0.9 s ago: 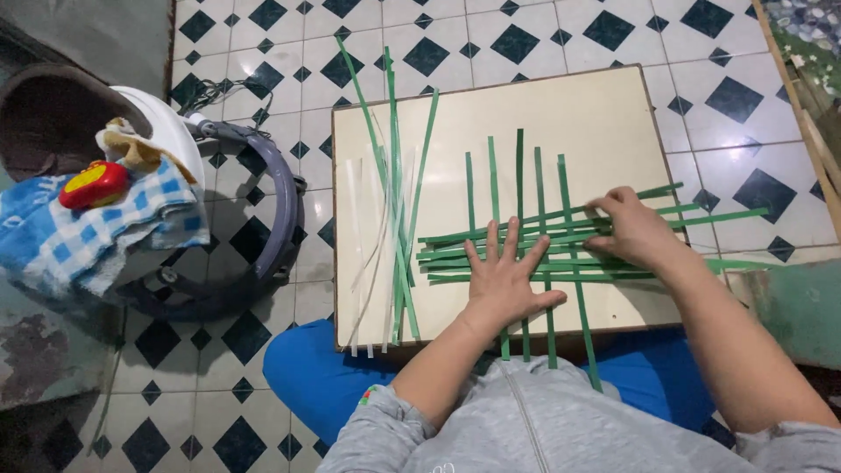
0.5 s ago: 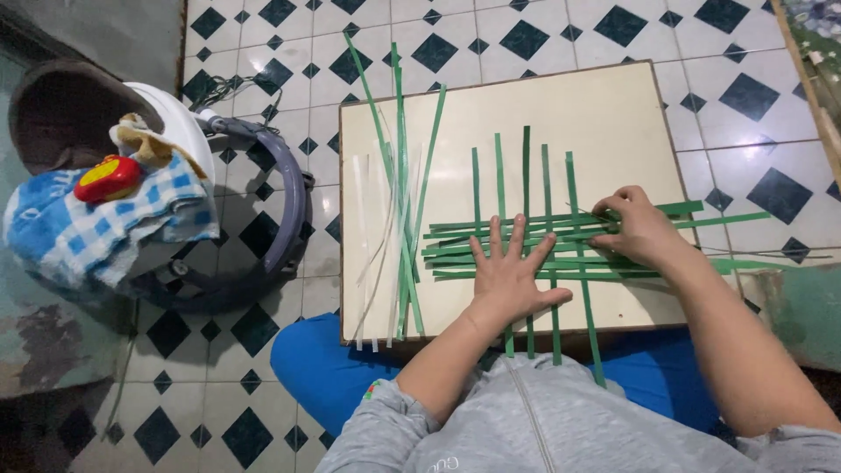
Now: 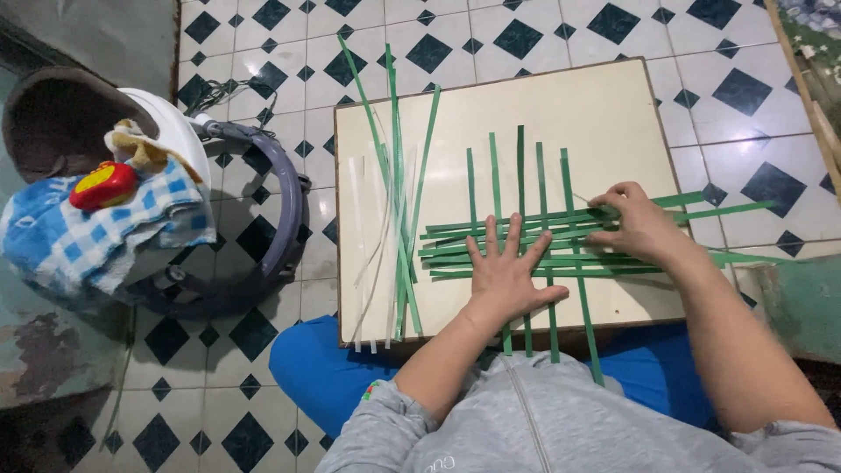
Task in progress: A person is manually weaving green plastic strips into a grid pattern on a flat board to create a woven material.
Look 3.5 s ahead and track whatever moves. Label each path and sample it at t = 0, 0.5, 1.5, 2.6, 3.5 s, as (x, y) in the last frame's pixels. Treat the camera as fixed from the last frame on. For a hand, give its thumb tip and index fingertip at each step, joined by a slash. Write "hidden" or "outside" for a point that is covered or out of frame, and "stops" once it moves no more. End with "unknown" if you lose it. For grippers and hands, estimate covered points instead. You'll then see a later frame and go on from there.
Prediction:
green plastic strip: (710, 247) (703, 229) (692, 196) (685, 187) (563, 212)
right hand: (591, 234)/(595, 203) (677, 140)/(661, 118) (577, 203)/(582, 203) (555, 201)/(558, 198) (522, 207)/(524, 201)

